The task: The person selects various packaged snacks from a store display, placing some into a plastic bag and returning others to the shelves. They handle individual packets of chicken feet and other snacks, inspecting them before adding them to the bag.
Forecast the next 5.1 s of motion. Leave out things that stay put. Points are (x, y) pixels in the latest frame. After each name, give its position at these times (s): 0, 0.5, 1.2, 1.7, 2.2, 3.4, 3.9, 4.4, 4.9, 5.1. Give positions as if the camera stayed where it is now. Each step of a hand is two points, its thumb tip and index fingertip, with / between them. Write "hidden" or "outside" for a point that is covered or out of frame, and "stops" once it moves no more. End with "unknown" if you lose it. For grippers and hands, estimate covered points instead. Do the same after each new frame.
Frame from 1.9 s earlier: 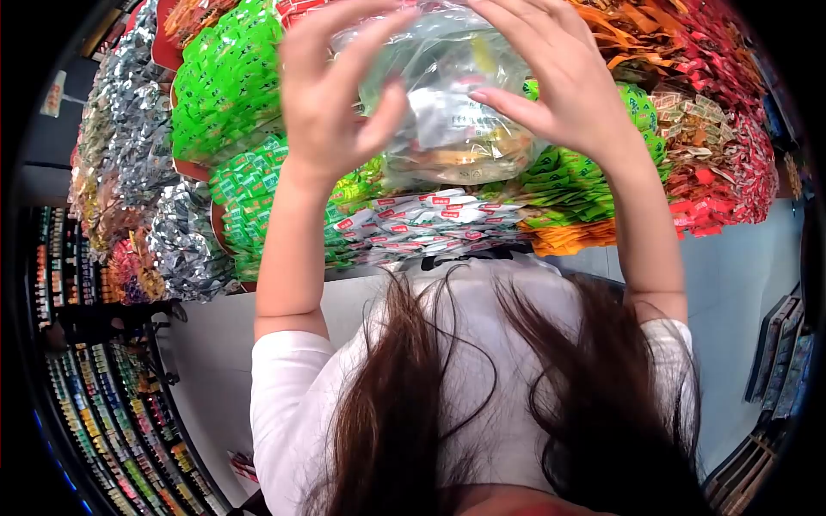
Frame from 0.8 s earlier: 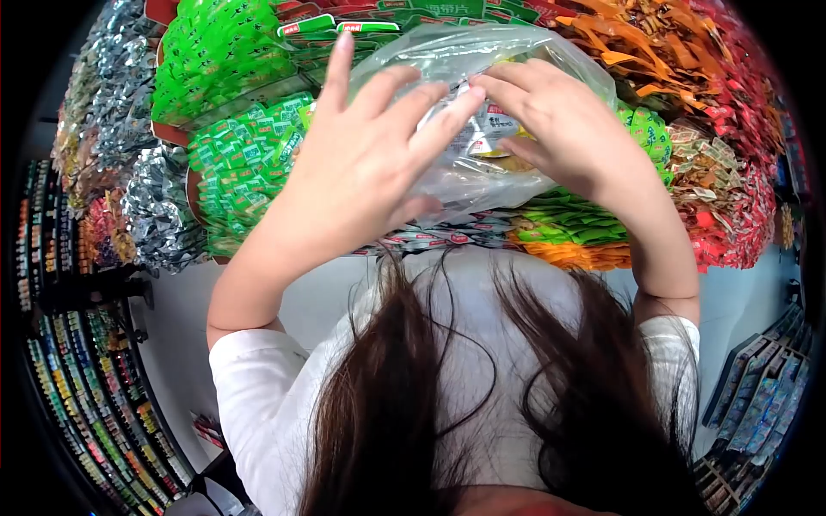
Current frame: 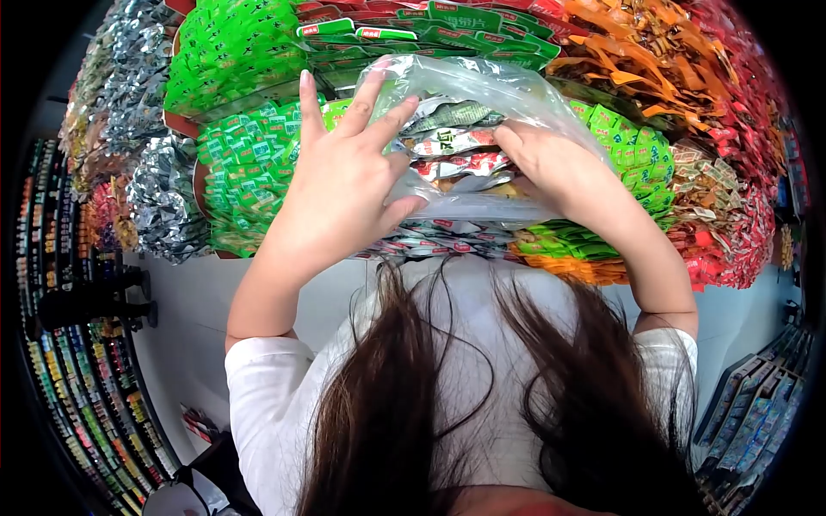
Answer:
clear plastic bag of snacks: (467, 142) (481, 172) (463, 161) (451, 151) (466, 134) (512, 226) stops
bunch of silver chicken feet packets: (452, 139) (460, 172) (436, 146) (419, 137) (451, 157) (403, 130) (421, 146) (467, 129) (456, 139) (446, 136)
left hand: (404, 202)/(390, 181) (407, 229)/(438, 130) (403, 181)/(405, 121) (346, 158)/(349, 100) (464, 234)/(477, 176) (413, 123)/(421, 110) (438, 139)/(449, 121) (452, 136)/(446, 113) (468, 143)/(458, 116) (445, 131)/(435, 108)
right hand: (521, 160)/(506, 143) (540, 216)/(507, 167) (449, 161)/(435, 114) (463, 141)/(416, 108) (488, 171)/(453, 148) (485, 179)/(446, 105) (537, 90)/(543, 60) (535, 75)/(508, 81) (491, 113)/(478, 89) (489, 197)/(493, 97)

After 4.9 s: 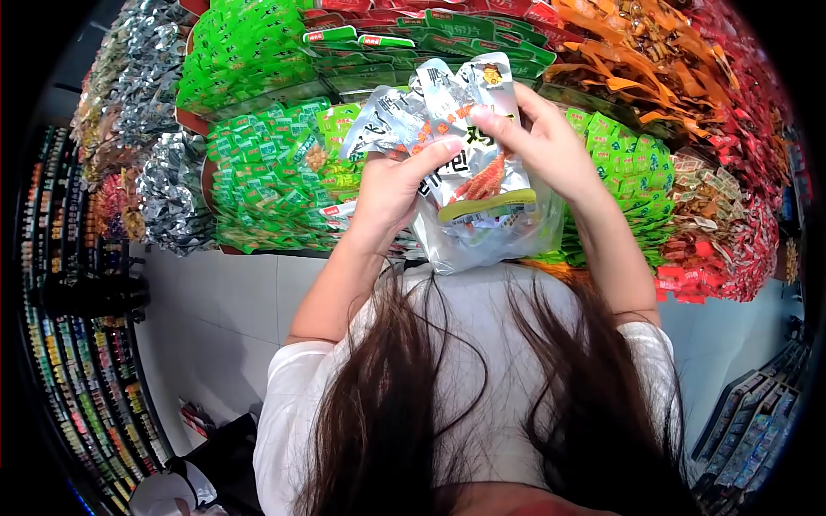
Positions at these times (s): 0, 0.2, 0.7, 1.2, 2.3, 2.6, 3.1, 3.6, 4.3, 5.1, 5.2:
clear plastic bag of snacks: (497, 230) (497, 230) (489, 174) (441, 156) (264, 113) (195, 181) (179, 183) (135, 193) stops
bunch of silver chicken feet packets: (445, 142) (437, 140) (293, 161) (307, 319) (166, 304) (142, 262) (137, 227) (132, 215) (133, 212) (131, 221) (130, 221)
left hand: (457, 146)/(450, 120) (435, 134)/(428, 113) (238, 157)/(246, 130) (286, 322)/(276, 301) (161, 306)/(158, 297) (137, 261)/(136, 251) (132, 223)/(135, 213) (132, 211)/(135, 198) (134, 208)/(135, 192) (132, 216)/(134, 205) (129, 213)/(132, 202)
right hand: (476, 116)/(469, 95) (475, 197)/(484, 102) (500, 209)/(491, 111) (464, 174)/(442, 71) outside (170, 128)/(173, 108) (157, 154)/(162, 123) (121, 193)/(132, 187) (130, 190)/(138, 184) (128, 196)/(130, 193) (127, 194)/(127, 191)

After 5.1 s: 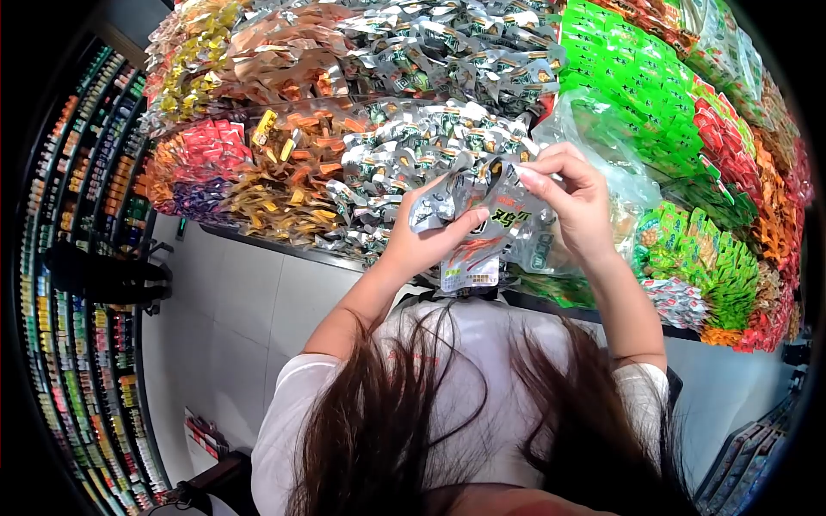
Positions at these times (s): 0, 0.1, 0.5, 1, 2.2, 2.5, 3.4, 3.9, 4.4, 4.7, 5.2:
bunch of silver chicken feet packets: (475, 222) (474, 220) (481, 223) (475, 236) (443, 228) (432, 211) (441, 206) stops
left hand: (486, 215)/(479, 194) (491, 208)/(482, 186) (493, 196)/(491, 183) (488, 211)/(481, 188) (452, 203)/(452, 181) (429, 179)/(431, 170) (428, 171)/(435, 164) stops
right hand: (525, 181)/(524, 175) (526, 176)/(525, 170) (516, 157)/(518, 154) (500, 171)/(503, 165) (455, 164)/(464, 120) (453, 239)/(462, 183) (545, 105)/(571, 68) (534, 94)/(545, 58) (538, 63)/(548, 36) (533, 67)/(542, 43) (538, 68)/(546, 46)

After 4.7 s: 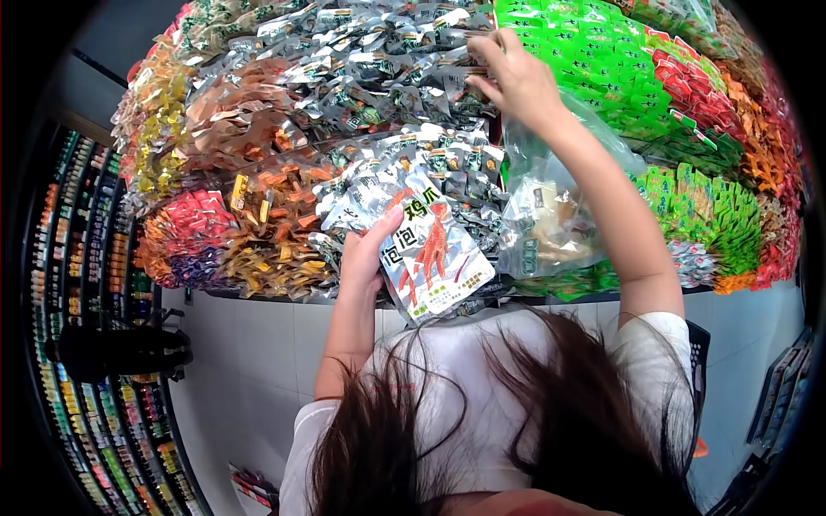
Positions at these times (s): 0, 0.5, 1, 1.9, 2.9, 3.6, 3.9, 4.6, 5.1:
clear plastic bag of snacks: (558, 200) (558, 200) (558, 200) (558, 200) (558, 200) (558, 200) (558, 200) (558, 200) (566, 171)
bunch of silver chicken feet packets: (419, 239) (421, 238) (419, 237) (418, 242) (404, 228) (402, 225) (402, 226) (407, 230) (430, 239)
left hand: (397, 210)/(401, 199) (399, 210)/(403, 196) (398, 212)/(401, 196) (406, 215)/(403, 200) (402, 216)/(402, 209) (398, 210)/(396, 201) (400, 213)/(398, 203) (394, 208)/(397, 194) (420, 212)/(415, 193)
right hand: (472, 73)/(474, 45) (479, 72)/(481, 47) (482, 48)/(492, 27) (472, 103)/(472, 96) outside outside outside (558, 263)/(508, 181) (559, 203)/(556, 156)

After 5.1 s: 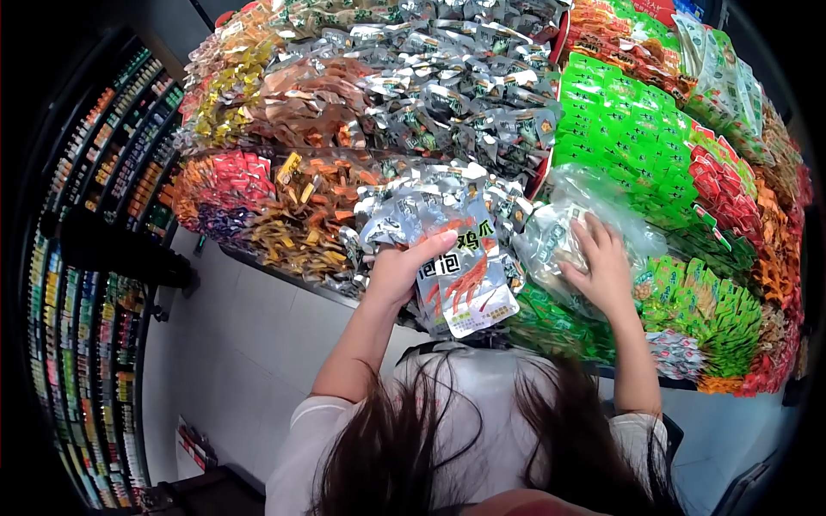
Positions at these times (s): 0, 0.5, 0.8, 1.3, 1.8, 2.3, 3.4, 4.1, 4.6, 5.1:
bunch of silver chicken feet packets: (449, 261) (471, 302) (477, 295) (438, 271) (316, 251) (306, 227) (304, 203) (290, 156) (300, 162) (289, 165)
left hand: (448, 235)/(449, 218) (481, 282)/(470, 262) (468, 262)/(471, 252) (418, 232)/(432, 226) (318, 243)/(325, 220) (299, 227)/(311, 206) (298, 205)/(307, 195) (298, 163)/(304, 148) (285, 148)/(298, 142) (270, 140)/(306, 142)
right hand: (570, 265)/(578, 223) (505, 269)/(511, 227) (493, 256)/(497, 232) (444, 229)/(455, 208) (320, 192)/(329, 191) (320, 141)/(331, 143) outside (287, 138)/(298, 100) (326, 126)/(339, 92) (282, 137)/(285, 115)

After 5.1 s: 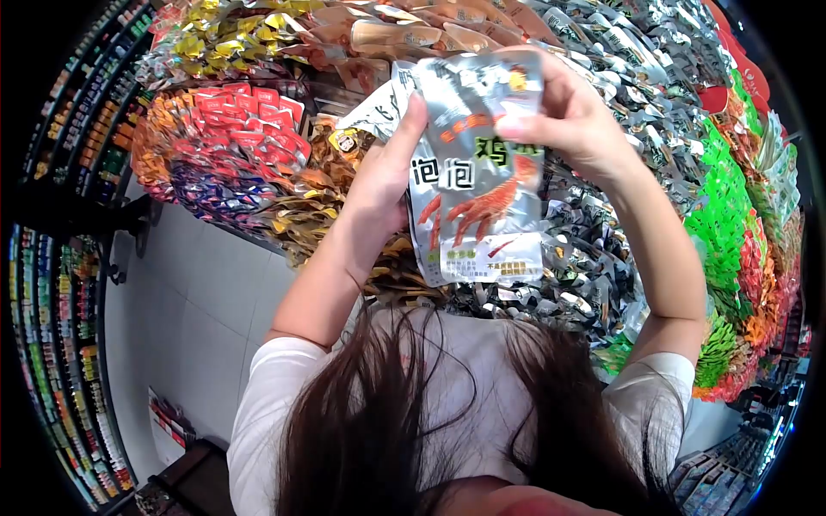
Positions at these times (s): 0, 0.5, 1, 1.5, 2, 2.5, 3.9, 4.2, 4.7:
bunch of silver chicken feet packets: (465, 168) (460, 164) outside outside outside outside outside outside outside
left hand: (417, 98)/(461, 116) (472, 152)/(427, 50) (573, 28)/outside outside (619, 3)/(597, 2) (602, 12)/(590, 6) (630, 27)/(612, 12) (624, 32)/(606, 13) (641, 41)/(622, 31)
right hand: (507, 126)/(481, 65) (482, 207)/(458, 130) unknown

